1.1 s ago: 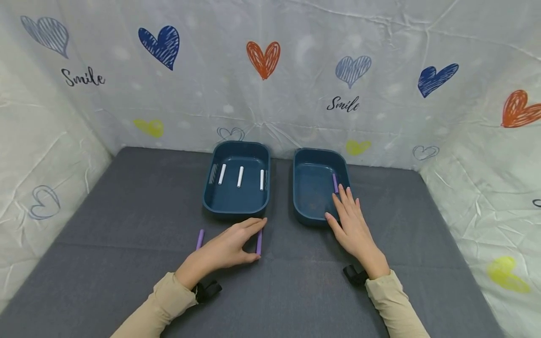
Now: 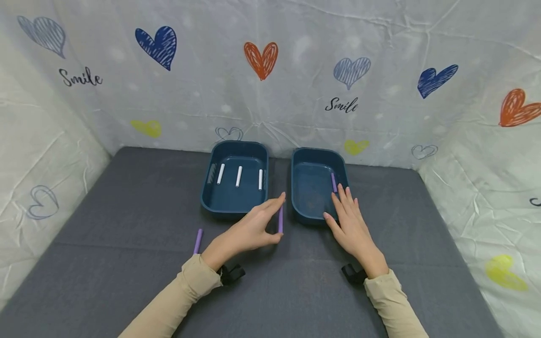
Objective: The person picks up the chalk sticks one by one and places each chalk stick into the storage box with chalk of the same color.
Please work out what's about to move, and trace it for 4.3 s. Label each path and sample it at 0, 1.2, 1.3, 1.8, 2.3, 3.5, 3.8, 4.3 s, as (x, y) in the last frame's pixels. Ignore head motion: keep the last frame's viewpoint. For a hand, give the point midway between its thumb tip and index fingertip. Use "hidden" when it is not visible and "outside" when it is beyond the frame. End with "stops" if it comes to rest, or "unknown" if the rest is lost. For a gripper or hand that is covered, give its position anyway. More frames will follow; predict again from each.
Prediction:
purple chalk stick: (281, 220) (304, 194) (306, 192) (312, 185) (315, 180) (321, 171) (320, 175) (317, 184)
left hand: (269, 213) (290, 185) (292, 182) (298, 177) (302, 173) (307, 166) (306, 170) (306, 180)

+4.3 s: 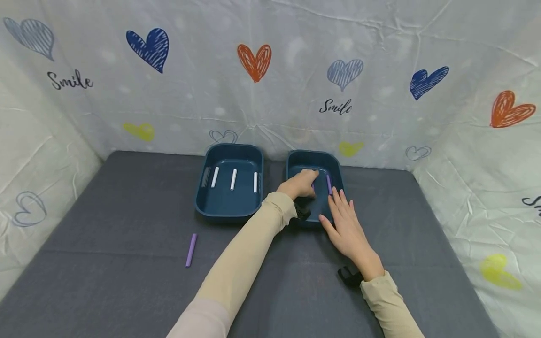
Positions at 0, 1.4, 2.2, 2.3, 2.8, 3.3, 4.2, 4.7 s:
left hand: (302, 183) (305, 181) (309, 174) (308, 173) (295, 181) (279, 195) (221, 228) (189, 243)

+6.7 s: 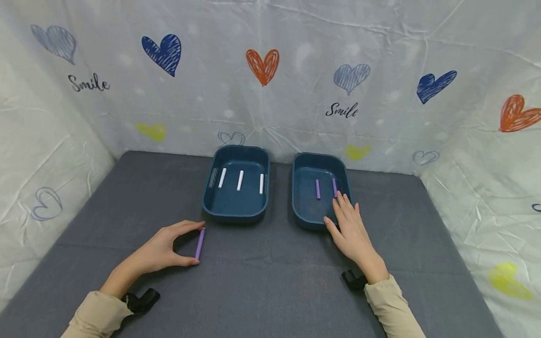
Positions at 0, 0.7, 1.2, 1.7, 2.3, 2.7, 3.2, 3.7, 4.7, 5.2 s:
purple chalk stick: (200, 244) (213, 240) (223, 241) (236, 243) (255, 243) (267, 235) (276, 223) (284, 205) (300, 178) (304, 175)
left hand: (190, 239) (203, 236) (211, 236) (223, 238) (243, 239) (254, 231) (263, 219) (271, 202) (287, 177) (292, 176)

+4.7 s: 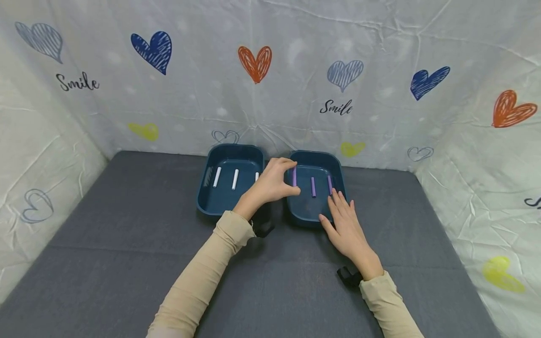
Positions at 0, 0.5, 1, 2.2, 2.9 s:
left hand: (282, 175) (287, 174) (289, 176) (284, 190) (283, 189)

